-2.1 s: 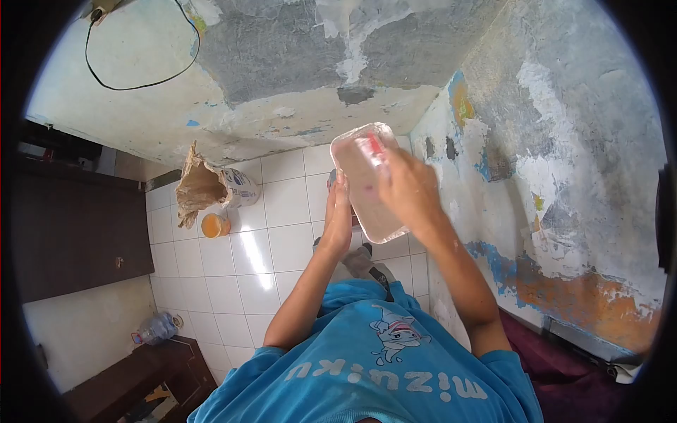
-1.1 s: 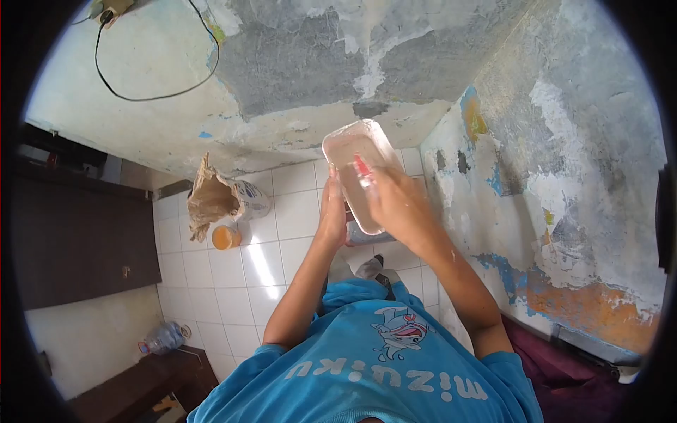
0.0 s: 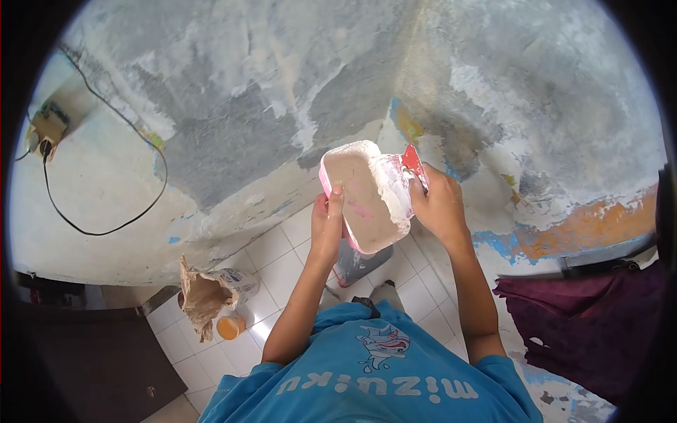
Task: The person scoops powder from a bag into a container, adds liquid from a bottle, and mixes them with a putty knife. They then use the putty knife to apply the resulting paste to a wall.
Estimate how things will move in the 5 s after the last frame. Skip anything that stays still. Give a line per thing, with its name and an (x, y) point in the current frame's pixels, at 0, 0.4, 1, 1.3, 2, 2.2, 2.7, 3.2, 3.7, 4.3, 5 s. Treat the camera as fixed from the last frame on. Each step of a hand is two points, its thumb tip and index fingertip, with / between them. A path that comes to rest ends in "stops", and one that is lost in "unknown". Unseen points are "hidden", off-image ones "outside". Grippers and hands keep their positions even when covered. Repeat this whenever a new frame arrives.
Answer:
pink rectangular plastic container: (362, 198) (441, 191) (465, 199) (441, 189) (364, 157) (370, 155) (382, 171) (371, 174) (376, 175) (373, 179) (364, 173)
red putty knife: (404, 178) (486, 176) (502, 194) (490, 206) (415, 173) (428, 159) (429, 166) (444, 171) (437, 156) (423, 152) (434, 187)
left hand: (336, 185)/(344, 198) (423, 177)/(418, 189) (457, 169)/(448, 179) (432, 158)/(426, 169) (346, 128)/(348, 148) (349, 134)/(349, 149) (361, 156)/(365, 161) (342, 158)/(356, 160) (350, 158)/(353, 163) (343, 150)/(351, 163) (344, 141)/(356, 156)
right hand: (414, 179)/(419, 179) (498, 178)/(499, 178) (520, 196)/(515, 194) (510, 209)/(501, 209) (433, 188)/(430, 175) (445, 176)/(440, 159) (439, 163)/(433, 153) (454, 169)/(447, 154) (450, 156)/(444, 144) (456, 158)/(445, 140) (460, 190)/(445, 181)

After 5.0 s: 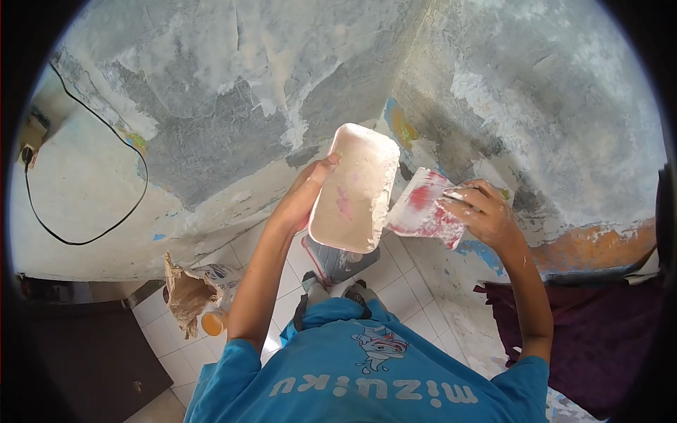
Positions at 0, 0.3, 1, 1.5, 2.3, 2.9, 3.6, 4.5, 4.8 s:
pink rectangular plastic container: (354, 188) (359, 194) (352, 200) (350, 201) (343, 199) (349, 193) (403, 195) (351, 192) (335, 197)
red putty knife: (428, 209) (430, 183) (389, 188) (371, 194) (357, 188) (365, 182) (420, 171) (356, 195) (336, 197)
left hand: (335, 155)/(347, 167) (341, 174)/(335, 179) (340, 186)/(329, 190) (338, 189)/(334, 194) (311, 187)/(329, 185) (321, 179)/(338, 180) (379, 183)/(386, 186) (319, 186)/(341, 183) (302, 192)/(325, 187)
right hand: (456, 214)/(441, 205) (452, 197)/(450, 192) (396, 205)/(403, 202) (377, 208)/(382, 203) (371, 203)/(378, 202) (376, 196)/(379, 194) (427, 189)/(426, 185) (368, 210)/(371, 206) (350, 211)/(353, 208)

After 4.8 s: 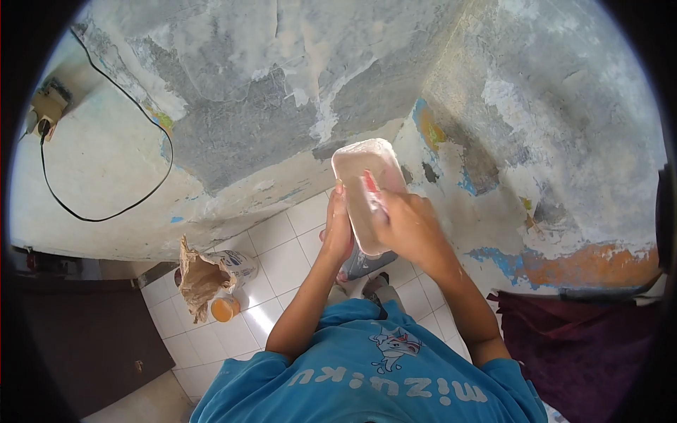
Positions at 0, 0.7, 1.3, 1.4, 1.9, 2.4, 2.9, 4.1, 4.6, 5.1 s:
pink rectangular plastic container: (367, 192) (391, 186) (438, 177) (447, 180) (470, 180) (468, 174) (420, 151) (391, 140) (400, 154) (402, 154)
red putty knife: (371, 191) (433, 179) (510, 177) (510, 169) (516, 206) (517, 187) (490, 167) (438, 127) (424, 143) (441, 145)
left hand: (335, 184)/(357, 181) (356, 166)/(370, 168) (413, 158)/(418, 162) (423, 158)/(427, 163) (463, 144)/(461, 151) (454, 138)/(456, 147) (396, 115)/(403, 127) (373, 124)/(371, 130) (391, 137)/(383, 144) (385, 137)/(383, 145)
right hand: (385, 207)/(387, 204) (440, 192)/(445, 191) (523, 183)/(521, 181) (525, 186)/(520, 178) (527, 217)/(525, 210) (527, 202)/(524, 188) (505, 176)/(504, 160) (445, 148)/(449, 125) (430, 160)/(432, 141) (446, 166)/(449, 148)

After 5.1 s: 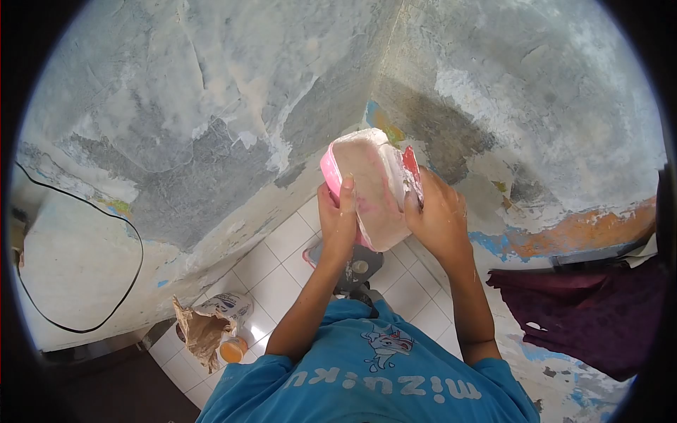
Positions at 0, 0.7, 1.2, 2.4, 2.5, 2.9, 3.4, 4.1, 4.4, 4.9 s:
pink rectangular plastic container: (366, 188) (369, 193) (365, 189) (361, 189) (362, 189) (369, 194) (368, 187) (399, 176) (438, 184) (315, 167)
red putty knife: (405, 174) (405, 176) (429, 180) (431, 192) (434, 190) (436, 179) (446, 152) (545, 149) (610, 130) (419, 3)
left hand: (344, 177)/(343, 180) (342, 183)/(347, 183) (333, 176)/(344, 179) (330, 174)/(338, 176) (330, 175)/(339, 178) (335, 173)/(348, 178) (328, 154)/(356, 155) (370, 136)/(395, 147) (420, 139)/(437, 152) (274, 149)/(304, 143)
right hand: (414, 196)/(414, 175) (414, 194)/(416, 175) (449, 184)/(444, 167) (441, 204)/(441, 188) (447, 201)/(446, 186) (452, 193)/(450, 173) (458, 170)/(459, 149) (550, 166)/(553, 150) (609, 148)/(613, 136) (431, 22)/(428, 10)

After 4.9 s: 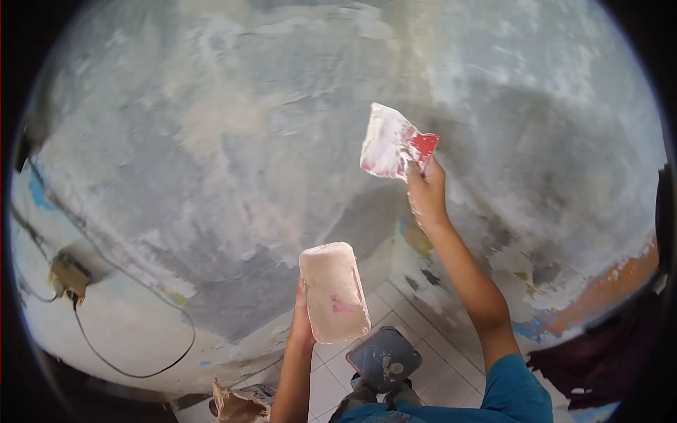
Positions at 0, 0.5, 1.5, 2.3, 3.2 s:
pink rectangular plastic container: (334, 293) (255, 313) (209, 357) (211, 365) (206, 376)
red putty knife: (395, 144) (249, 163) (143, 245) (135, 246) (171, 283)
left hand: (301, 280)/(326, 273) (220, 316)/(236, 299) (185, 362)/(197, 348) (185, 368)/(202, 354) (181, 379)/(194, 364)
right hand: (406, 161)/(404, 146) (274, 178)/(253, 162) (155, 253)/(137, 242) (151, 253)/(130, 239) (186, 293)/(169, 282)

